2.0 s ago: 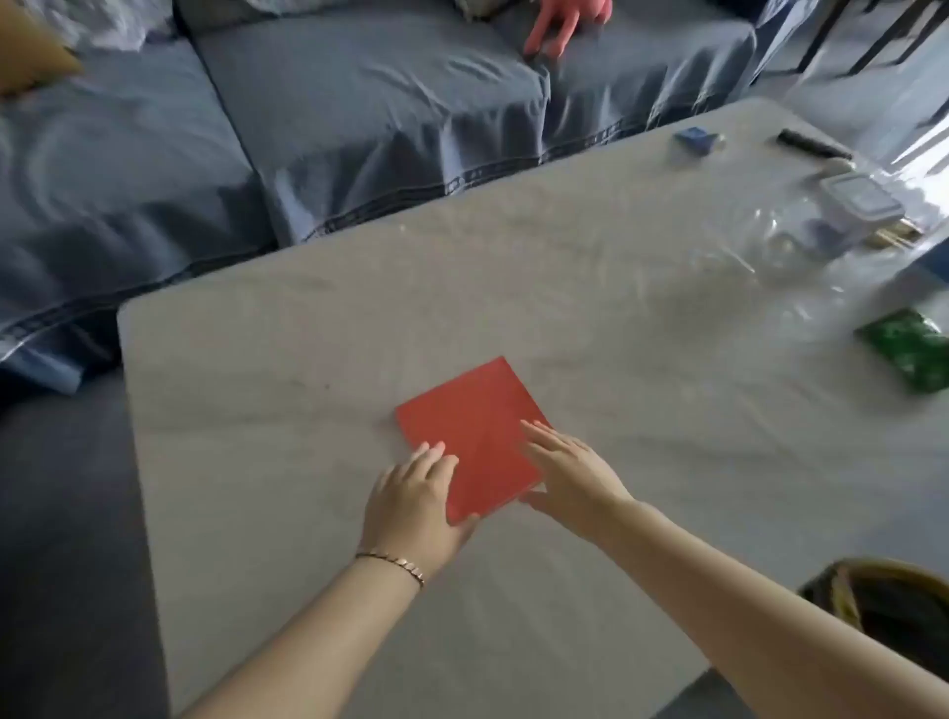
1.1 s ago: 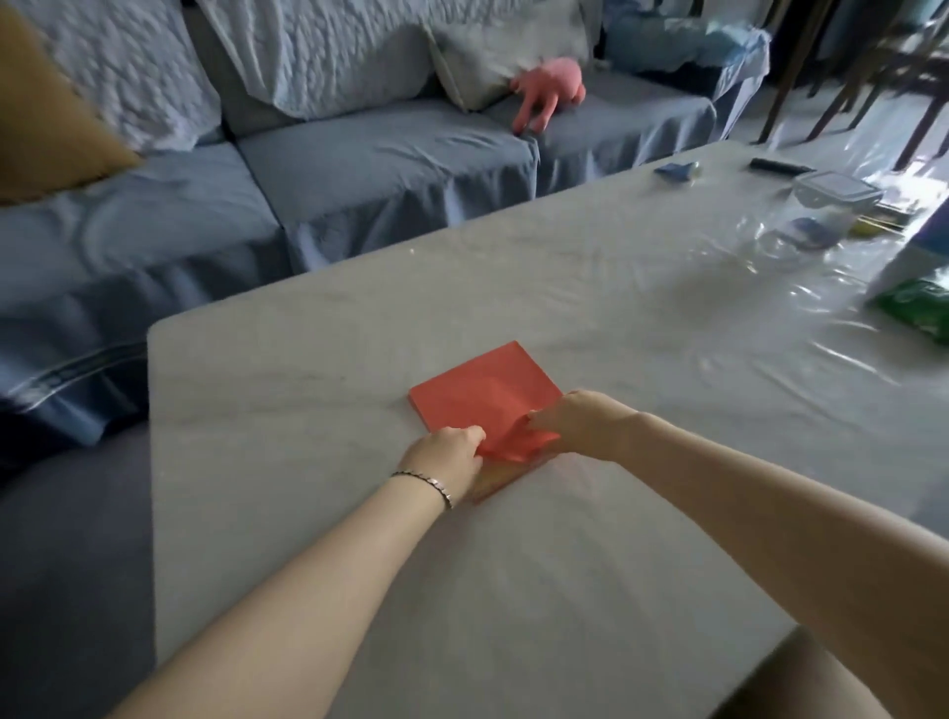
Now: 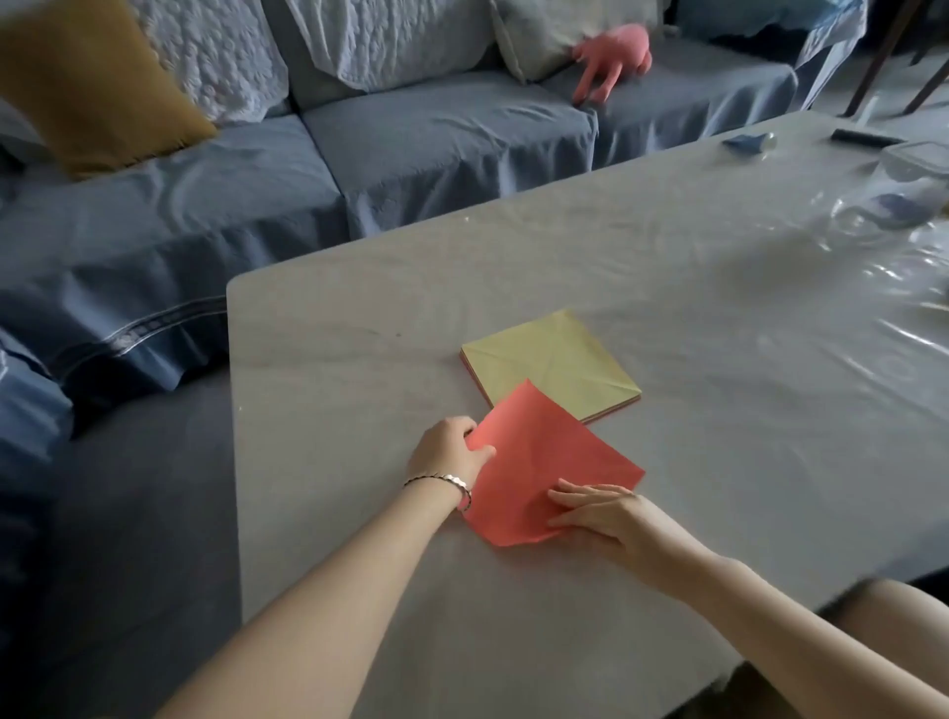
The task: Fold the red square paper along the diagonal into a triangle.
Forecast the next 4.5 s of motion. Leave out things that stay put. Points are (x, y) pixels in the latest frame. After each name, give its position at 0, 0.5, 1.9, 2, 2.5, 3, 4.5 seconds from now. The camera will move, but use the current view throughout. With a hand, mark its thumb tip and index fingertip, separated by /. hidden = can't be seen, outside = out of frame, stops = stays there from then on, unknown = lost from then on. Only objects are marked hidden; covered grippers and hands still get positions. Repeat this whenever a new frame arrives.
red square paper: (541, 464) (527, 508) (541, 503) (546, 505) (550, 509) (538, 530) (519, 552)
left hand: (491, 445)/(479, 436) (457, 530)/(480, 525) (514, 465)/(518, 440) (517, 465)/(525, 441) (521, 472)/(527, 432) (510, 480)/(519, 477) (464, 520)/(467, 523)
right hand: (556, 523)/(541, 521) (549, 473)/(547, 473) (557, 444)/(567, 443) (562, 446)/(571, 436) (567, 454)/(568, 433) (551, 469)/(542, 456) (562, 497)/(563, 491)

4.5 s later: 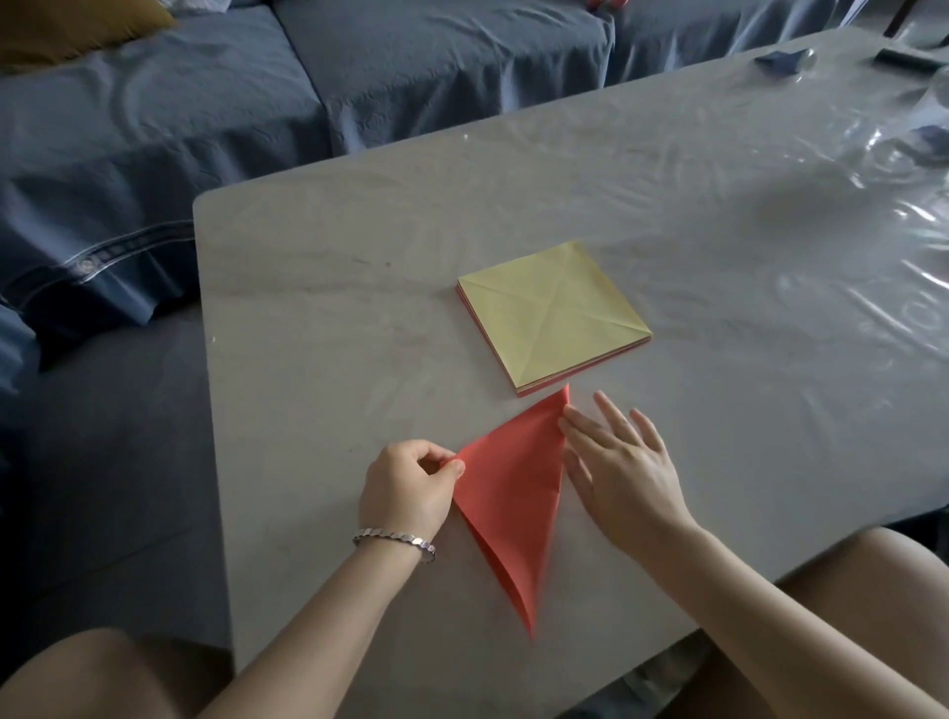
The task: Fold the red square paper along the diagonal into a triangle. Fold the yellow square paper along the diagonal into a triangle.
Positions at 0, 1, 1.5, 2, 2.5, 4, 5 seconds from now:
red square paper: (519, 494) (517, 504) (499, 495) (371, 380) stops
yellow square paper: (553, 311) (553, 311) (553, 311) (551, 307) (550, 306) (496, 485) (540, 496)
left hand: (460, 461)/(464, 464) (459, 460)/(462, 464) (444, 447)/(445, 450) (342, 330)/(315, 288) (452, 410)/(460, 398) (441, 449)/(442, 425) (502, 445)/(512, 411)
right hand: (565, 440)/(565, 433) (521, 577)/(561, 427) (503, 580)/(521, 441) (530, 377)/(532, 326) (571, 358)/(575, 370) (557, 530)/(550, 529) (548, 437)/(566, 445)

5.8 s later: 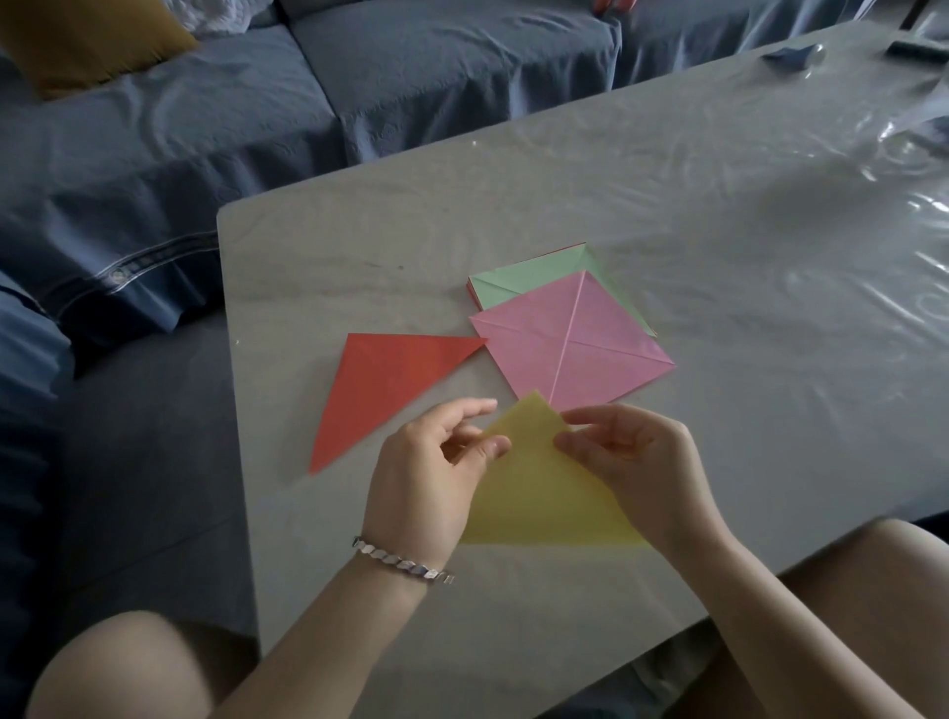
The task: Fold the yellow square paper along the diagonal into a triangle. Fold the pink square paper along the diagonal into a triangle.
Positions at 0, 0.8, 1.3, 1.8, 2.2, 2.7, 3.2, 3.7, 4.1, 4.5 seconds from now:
yellow square paper: (540, 486) (537, 475) (527, 490) (529, 493) (502, 462) (501, 464) (500, 450) (501, 459) (506, 468) (473, 436)
left hand: (506, 438)/(502, 399) (509, 424)/(504, 394) (497, 431)/(503, 421) (483, 422)/(485, 425) (451, 450)/(453, 451) (448, 449)/(451, 448) (452, 448)/(452, 448) (449, 448)/(451, 449) (448, 444)/(448, 448) (417, 400)/(423, 402)
right hand: (547, 436)/(553, 421) (551, 426)/(546, 410) (547, 435)/(540, 427) (517, 410)/(498, 392) (532, 502)/(520, 511) (537, 420)/(542, 414) (505, 389)/(506, 353) (519, 422)/(520, 355) (541, 551)/(531, 410) (542, 522)/(529, 399)

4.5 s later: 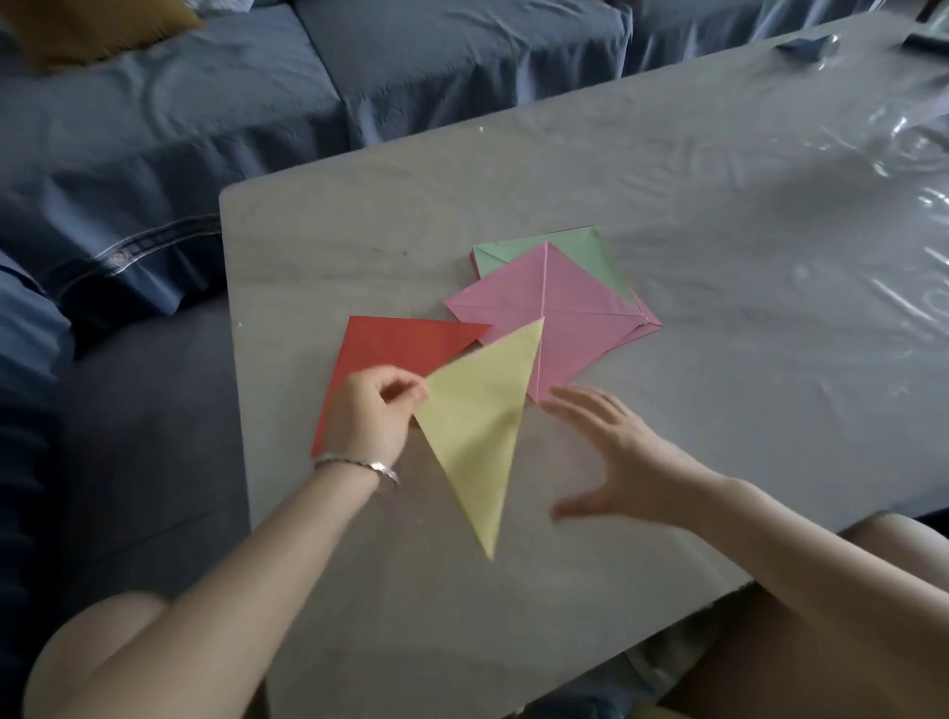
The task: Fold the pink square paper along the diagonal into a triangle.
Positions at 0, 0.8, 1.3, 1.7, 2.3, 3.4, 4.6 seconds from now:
yellow square paper: (480, 418) (367, 363) stops
pink square paper: (546, 311) (547, 319) (573, 343) (608, 401) (540, 441) (543, 435) (551, 455)
left hand: (420, 386)/(427, 388) (510, 366)/(511, 351) (542, 380)/(551, 372) (457, 386)/(450, 361) (481, 396)/(454, 369) (478, 425)/(489, 432) (516, 418)/(521, 376)
right hand: (545, 510)/(534, 387) (538, 392)/(555, 375) (592, 401)/(582, 376) (632, 446)/(615, 436) (569, 482)/(546, 470) (579, 409)/(569, 415) (571, 405)/(574, 391)

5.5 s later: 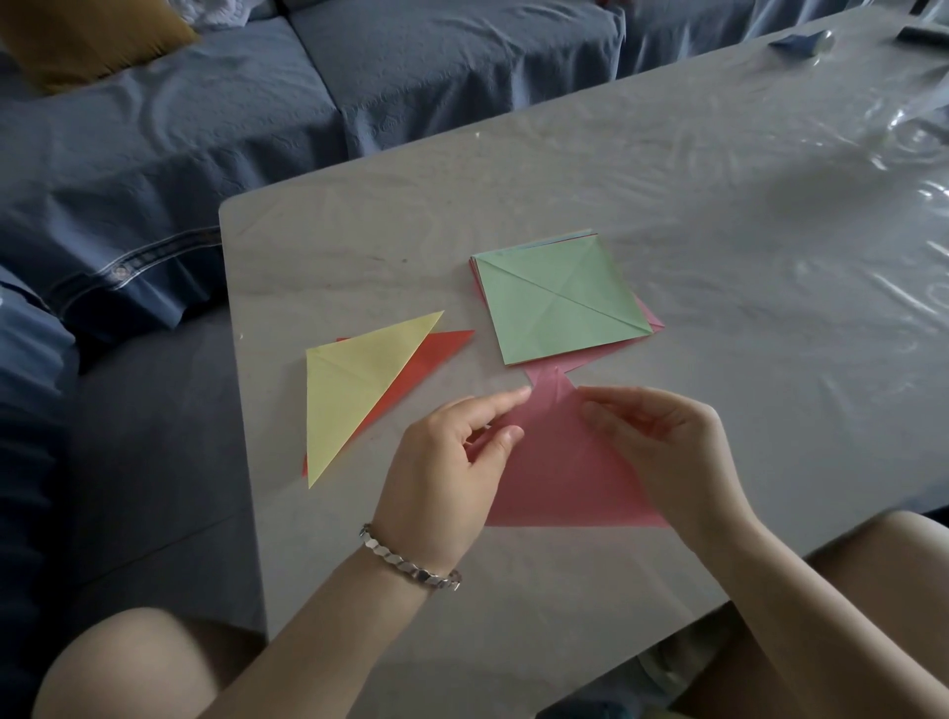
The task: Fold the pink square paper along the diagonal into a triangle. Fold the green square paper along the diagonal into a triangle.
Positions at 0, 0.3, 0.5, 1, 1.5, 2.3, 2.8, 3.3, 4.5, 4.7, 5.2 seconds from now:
pink square paper: (559, 467) (560, 478) (553, 496) (578, 516) (534, 462) (537, 462) (539, 470) (379, 371) stops
green square paper: (558, 295) (558, 295) (558, 295) (558, 295) (558, 295) (558, 295) (558, 295) (558, 295) (551, 288) (551, 281) (513, 409)
left hand: (516, 427)/(533, 386) (519, 433)/(539, 394) (515, 443)/(535, 421) (525, 456)/(527, 465) (473, 457)/(476, 463) (472, 458)/(477, 465) (470, 448)/(471, 453) (339, 326)/(334, 306) (445, 435)/(446, 412) (443, 435)/(446, 415) (467, 343)/(451, 392)
right hand: (574, 409)/(574, 396) (574, 416)/(571, 407) (572, 425)/(564, 419) (540, 423)/(530, 403) (573, 456)/(566, 462) (548, 482)/(566, 378) (574, 615)/(573, 431) (559, 352)/(550, 310) (571, 336)/(562, 313) (574, 320)/(567, 318) (575, 443)/(572, 438)

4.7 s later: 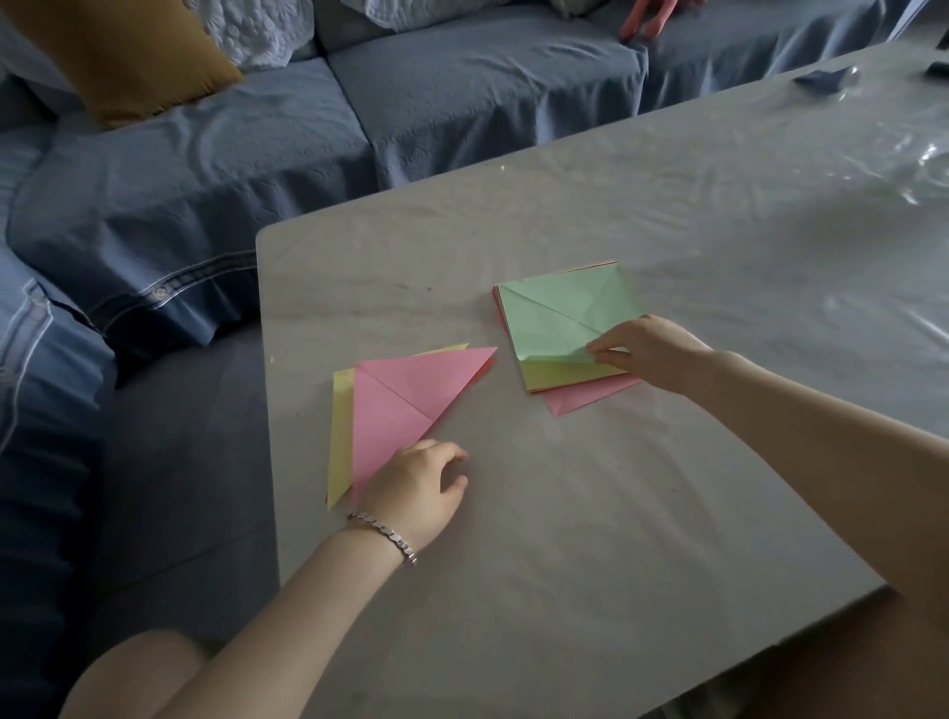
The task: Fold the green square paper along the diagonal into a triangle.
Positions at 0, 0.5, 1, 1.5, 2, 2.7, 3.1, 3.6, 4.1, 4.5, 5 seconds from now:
green square paper: (574, 314) (533, 444) (519, 447) (567, 470) (575, 480) (577, 499) (574, 502) (573, 502) (589, 541) (563, 478) (561, 490)
left hand: (463, 464)/(467, 444) (491, 375)/(473, 422) (447, 425)/(463, 434) (473, 485)/(483, 494) (534, 438)/(540, 433) (541, 448)/(537, 431) (535, 446)/(535, 426) (530, 446)/(541, 421) (551, 464)/(558, 455) (502, 450)/(509, 451) (497, 455)/(502, 455)
right hand: (596, 351)/(589, 349) (597, 479)/(594, 473) (575, 509)/(564, 503) (600, 447)/(604, 466) (592, 448)/(601, 450) (592, 445)/(600, 437) (590, 450)/(595, 441) (592, 448)/(589, 437) (569, 458)/(555, 443) (564, 558)/(545, 533) (586, 435)/(592, 403)

